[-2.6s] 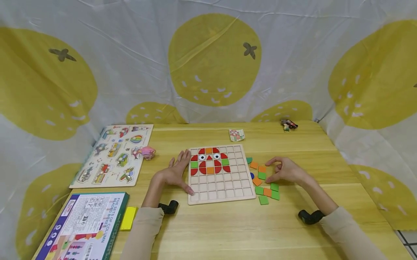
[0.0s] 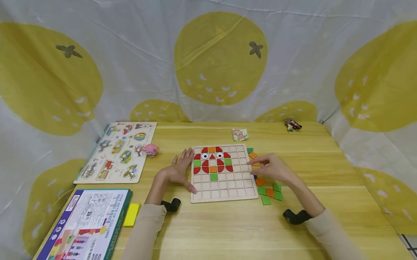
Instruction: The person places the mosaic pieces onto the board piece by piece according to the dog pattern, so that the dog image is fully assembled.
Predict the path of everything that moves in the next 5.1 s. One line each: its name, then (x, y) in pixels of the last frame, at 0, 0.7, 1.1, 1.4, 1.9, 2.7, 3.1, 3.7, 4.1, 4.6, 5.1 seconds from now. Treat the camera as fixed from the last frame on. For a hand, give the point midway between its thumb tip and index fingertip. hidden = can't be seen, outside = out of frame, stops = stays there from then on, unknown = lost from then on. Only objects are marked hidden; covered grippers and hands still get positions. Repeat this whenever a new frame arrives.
green square tile: (277, 187) (275, 187) (274, 176) (273, 174) (216, 185) stops
green square tile: (278, 196) (278, 196) (278, 196) (278, 196) (278, 196) (278, 196) (278, 196) (278, 190) (279, 187) (279, 183) (245, 183)
orange square tile: (270, 193) (270, 193) (270, 193) (270, 193) (270, 193) (270, 193) (270, 193) (271, 182) stops
right hand: (245, 171) (274, 186) (272, 177) (267, 175) (214, 186) (212, 185) (258, 182) (267, 184) (270, 184) (278, 185) (244, 186)

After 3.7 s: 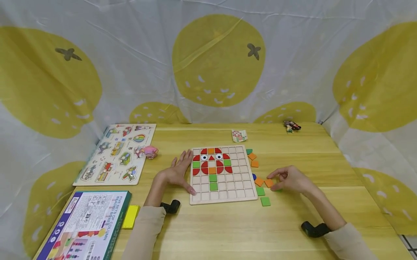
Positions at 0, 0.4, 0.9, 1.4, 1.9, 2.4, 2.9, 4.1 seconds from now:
green square tile: (278, 191) (278, 188) (279, 184) (244, 184) (216, 195) stops
right hand: (267, 185) (269, 184) (277, 186) (243, 187) (214, 198) (210, 197) (210, 197) (253, 164)

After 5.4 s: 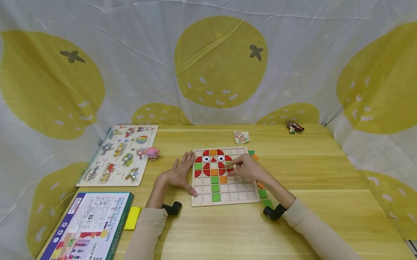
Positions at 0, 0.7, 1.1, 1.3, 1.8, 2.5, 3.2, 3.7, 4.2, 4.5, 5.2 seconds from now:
orange square tile: (255, 157) (253, 158) (245, 169) (232, 179) stops
orange square tile: (260, 186) (260, 186) (260, 186) hidden hidden hidden (261, 184) (264, 178) (263, 178) (264, 174) (224, 189)
right hand: (224, 172) (251, 160) (242, 171) (231, 179) (228, 181) (226, 180) (257, 182) (262, 177) (260, 179) (261, 176) (222, 191)

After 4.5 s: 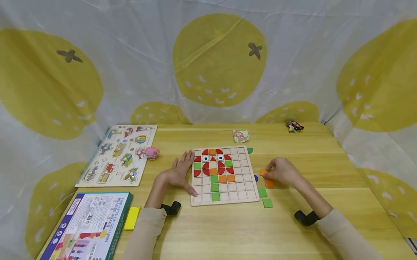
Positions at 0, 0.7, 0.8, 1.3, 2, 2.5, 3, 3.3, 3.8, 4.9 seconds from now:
orange square tile: (264, 173) (224, 188) stops
orange square tile: (269, 183) (269, 183) (269, 183) (269, 183) (269, 183) (269, 185) (260, 179) (234, 186) stops
right hand: (260, 175) (221, 190) (221, 191) (219, 189) (253, 177) (269, 188) (257, 182) (233, 187) (229, 188) (247, 152)

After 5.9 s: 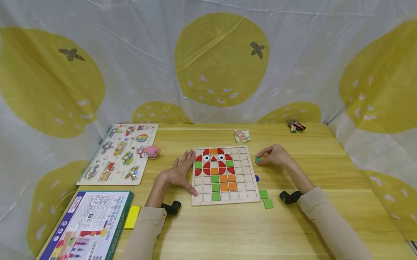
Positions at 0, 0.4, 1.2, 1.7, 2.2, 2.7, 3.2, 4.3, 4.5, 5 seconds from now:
teal quarter-circle tile: (257, 160) (260, 163) (240, 176) stops
blue semicircle tile: (257, 178) (257, 178) (257, 178) (257, 178) (257, 178) (257, 176) (257, 168) (268, 163) (267, 163) (250, 175)
right hand: (254, 161) (255, 165) (235, 178) (234, 180) (254, 177) (253, 178) (253, 171) (263, 161) (263, 164) (247, 177)

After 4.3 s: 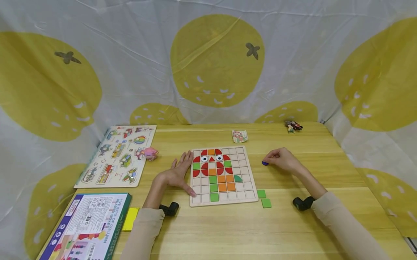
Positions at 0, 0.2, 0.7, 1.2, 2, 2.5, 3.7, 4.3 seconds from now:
green square tile: (261, 194) (261, 194) (261, 194) (261, 194) (261, 193) (264, 183) (239, 186) (239, 186)
blue semicircle tile: (265, 163) (264, 162) (248, 175) (246, 178) stops
right hand: (261, 161) (260, 164) (245, 177) (241, 181) (259, 189) (261, 184) (237, 188) unknown

